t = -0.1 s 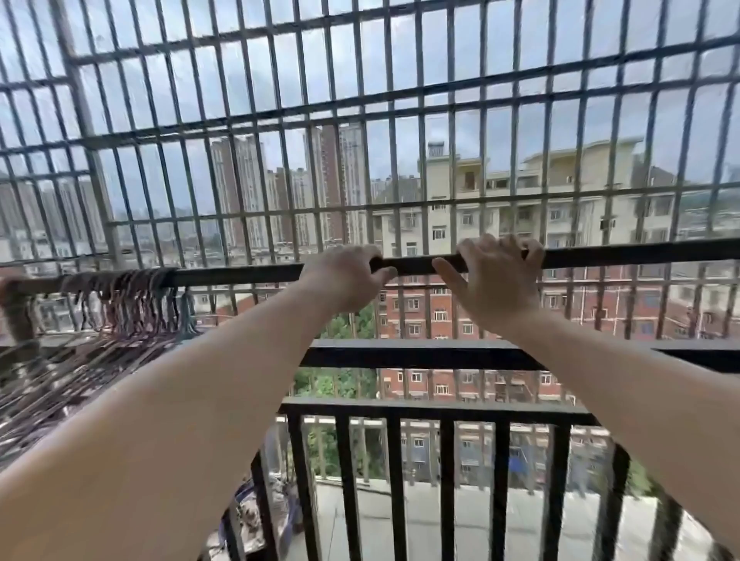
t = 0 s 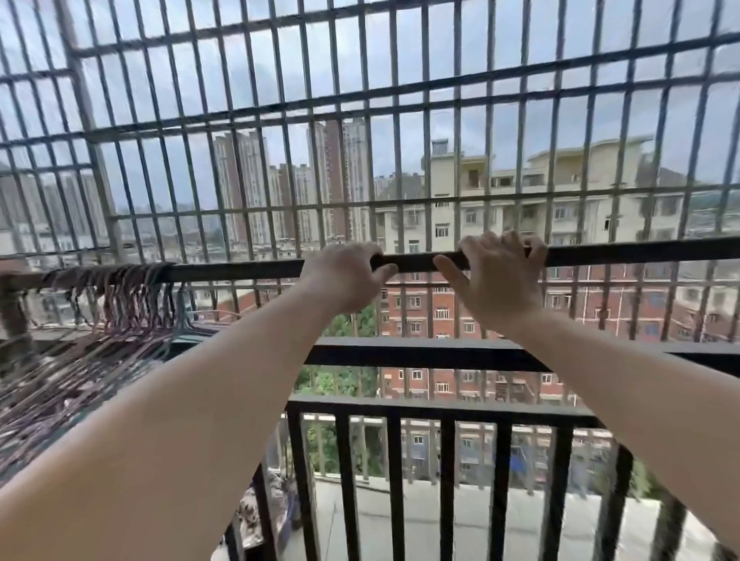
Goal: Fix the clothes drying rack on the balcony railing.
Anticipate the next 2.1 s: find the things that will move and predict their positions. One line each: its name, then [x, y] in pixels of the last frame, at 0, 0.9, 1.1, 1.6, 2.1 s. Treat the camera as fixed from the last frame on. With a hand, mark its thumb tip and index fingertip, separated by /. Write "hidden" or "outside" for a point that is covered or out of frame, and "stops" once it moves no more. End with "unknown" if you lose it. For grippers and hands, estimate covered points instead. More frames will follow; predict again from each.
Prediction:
left hand: [395, 264]/[377, 257] [399, 259]/[391, 252] [397, 262]/[388, 252] [402, 278]/[385, 259] [392, 262]/[383, 247]
right hand: [439, 256]/[466, 262] [443, 257]/[467, 247] [444, 263]/[470, 250] [446, 273]/[476, 256] [440, 274]/[473, 261]

